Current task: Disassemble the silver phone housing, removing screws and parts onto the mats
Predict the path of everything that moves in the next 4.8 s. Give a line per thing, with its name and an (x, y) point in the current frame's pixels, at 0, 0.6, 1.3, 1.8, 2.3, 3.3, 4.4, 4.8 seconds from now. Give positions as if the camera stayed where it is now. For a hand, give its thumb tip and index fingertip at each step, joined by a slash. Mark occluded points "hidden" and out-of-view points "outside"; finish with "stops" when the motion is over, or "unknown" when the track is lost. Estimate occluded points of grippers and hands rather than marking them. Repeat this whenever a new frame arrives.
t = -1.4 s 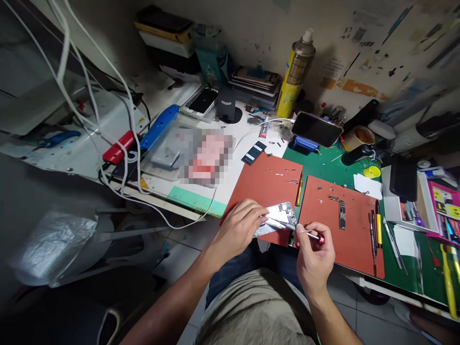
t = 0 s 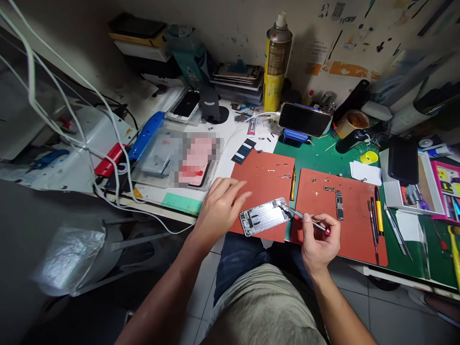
silver screwdriver with red cap: (308, 219) (290, 229) (286, 225) (284, 225) (278, 223) stops
left hand: (249, 196)/(251, 183) (260, 231)/(262, 217) (260, 229)/(261, 213) (258, 228)/(260, 215) stops
right hand: (306, 217)/(315, 218) (286, 230)/(293, 229) (281, 225)/(288, 224) (280, 224)/(286, 225) (276, 227)/(278, 230) (273, 230)/(272, 228) (273, 231)/(274, 232) (274, 231)/(275, 232)

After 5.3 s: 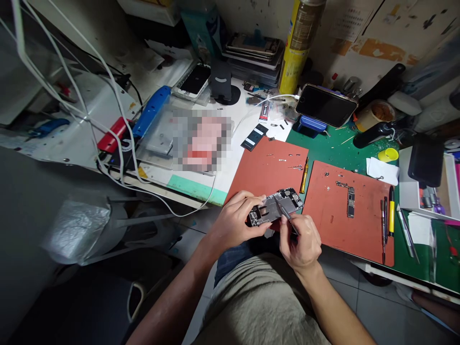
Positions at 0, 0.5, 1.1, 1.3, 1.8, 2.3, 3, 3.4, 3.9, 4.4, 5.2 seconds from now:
silver screwdriver with red cap: (286, 215) (313, 220) (320, 215) (320, 216) (320, 215) (312, 218) (301, 217) (300, 217) (301, 221) (297, 217) (293, 212)
left hand: (266, 220)/(267, 206) (268, 220)/(271, 204) (268, 180)/(271, 180) (272, 167)/(275, 168) (271, 165)/(274, 165) (270, 227)/(272, 206) (268, 222)/(271, 205) (269, 222)/(272, 206) (269, 226)/(270, 210) (267, 227)/(266, 216) (266, 220)/(266, 214)
right hand: (284, 222)/(287, 221) (307, 217)/(314, 219) (319, 213)/(327, 216) (318, 212)/(326, 215) (317, 211)/(326, 214) (309, 216)/(319, 217) (293, 217)/(301, 217) (293, 216)/(299, 217) (291, 215)/(298, 216) (291, 212)/(297, 216) (291, 216)/(293, 218)

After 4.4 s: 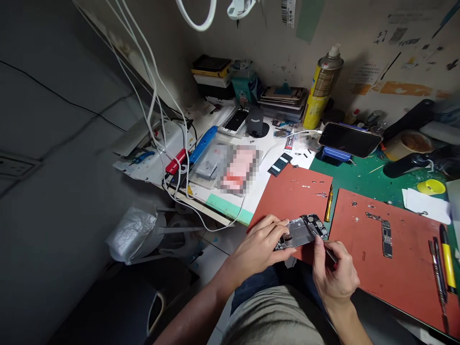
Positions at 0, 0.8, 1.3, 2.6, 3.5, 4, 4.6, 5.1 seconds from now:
silver screwdriver with red cap: (323, 245) (327, 241) (322, 241) (327, 238) (340, 252) (359, 261) (375, 262) (380, 261)
left hand: (292, 252)/(290, 240) (291, 244)/(290, 238) (292, 245)/(290, 238) (293, 244)/(291, 237) (291, 246)/(290, 239) (300, 238)/(306, 233) (302, 193)/(305, 192) (300, 190)/(302, 188)
right hand: (316, 240)/(323, 245) (316, 243)/(318, 246) (313, 243)/(315, 246) (316, 244)/(319, 248) (322, 248)/(329, 250) (344, 248)/(349, 250) (355, 250)/(362, 254) (353, 250)/(361, 255)

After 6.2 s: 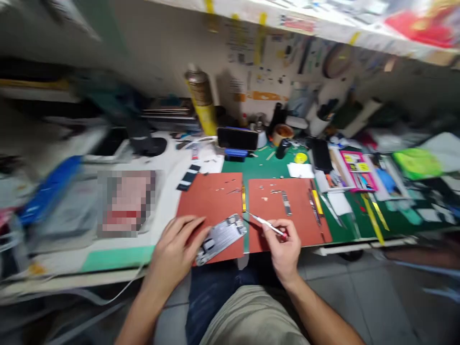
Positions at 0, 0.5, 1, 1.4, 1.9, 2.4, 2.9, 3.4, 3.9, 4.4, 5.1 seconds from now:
silver phone housing: (220, 239) (220, 237) (221, 235) (213, 230) (218, 234) (211, 241) (214, 243) stops
silver screwdriver with red cap: (267, 225) (360, 214) (372, 217) (358, 221) stops
metal tweezers: (354, 218) (354, 218) (354, 218) (356, 215) (332, 221) (295, 230) (270, 236) (246, 229) (245, 226) (246, 231) (244, 238)
right hand: (268, 227)/(272, 229) (358, 228)/(352, 222) (368, 217)/(365, 219) (355, 220)/(358, 223) unknown

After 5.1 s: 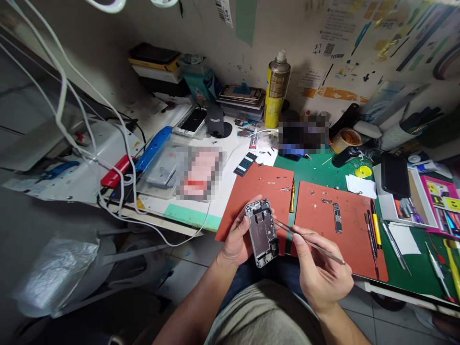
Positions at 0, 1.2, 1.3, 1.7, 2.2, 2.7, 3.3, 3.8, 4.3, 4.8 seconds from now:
silver phone housing: (262, 233) (261, 233) (261, 233) (260, 233) (262, 233) (261, 232) (256, 230) (254, 229) (256, 228) (258, 223)
metal tweezers: (309, 241) (303, 240) (304, 240) (303, 241) (300, 245) (302, 245) (302, 207) (285, 196) (331, 222) outside
left hand: (248, 216)/(258, 196) (247, 217)/(258, 195) (247, 217)/(258, 196) (246, 217)/(258, 198) (246, 217)/(257, 196) (246, 218)/(257, 196) (240, 213)/(252, 198) (237, 211)/(248, 195) (235, 208)/(246, 196) (248, 203)/(255, 194)
right hand: (294, 241)/(303, 234) (289, 240)/(294, 236) (290, 240)/(296, 236) (288, 242)/(292, 237) (285, 245)/(287, 239) (285, 244)/(288, 238) (295, 209)/(295, 204) (285, 196)/(282, 193) (309, 217)/(310, 211) (445, 277)/(430, 265)

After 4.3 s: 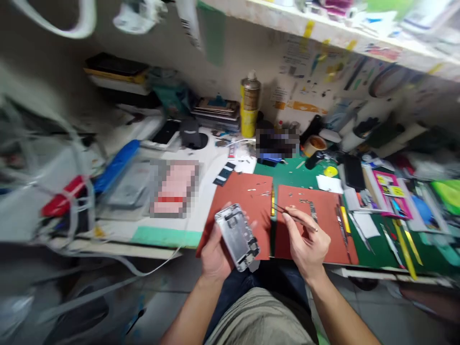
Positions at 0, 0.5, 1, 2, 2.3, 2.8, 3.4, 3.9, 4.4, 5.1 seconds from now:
silver phone housing: (238, 237) (240, 232) (239, 232) (237, 238) (238, 237) (248, 241) stops
metal tweezers: (296, 218) (418, 246) (408, 245) (368, 240) stops
thin metal pry tool: (343, 233) (343, 233) (343, 233) (341, 240) (356, 259) (291, 265) (271, 256) (269, 251) (267, 250) (265, 248)
left hand: (214, 221)/(225, 207) (227, 213)/(234, 203) (227, 211)/(232, 201) (221, 216)/(233, 203) (221, 214)/(234, 203) (229, 216)/(245, 212) stops
right hand: (286, 218)/(286, 212) (394, 249)/(383, 242) (375, 243)/(365, 239) (344, 258)/(348, 238) (359, 269)/(350, 255) (299, 281)/(288, 284) (278, 270)/(271, 272) (274, 261)/(270, 264) (272, 258)/(268, 260) (271, 258)/(266, 258)

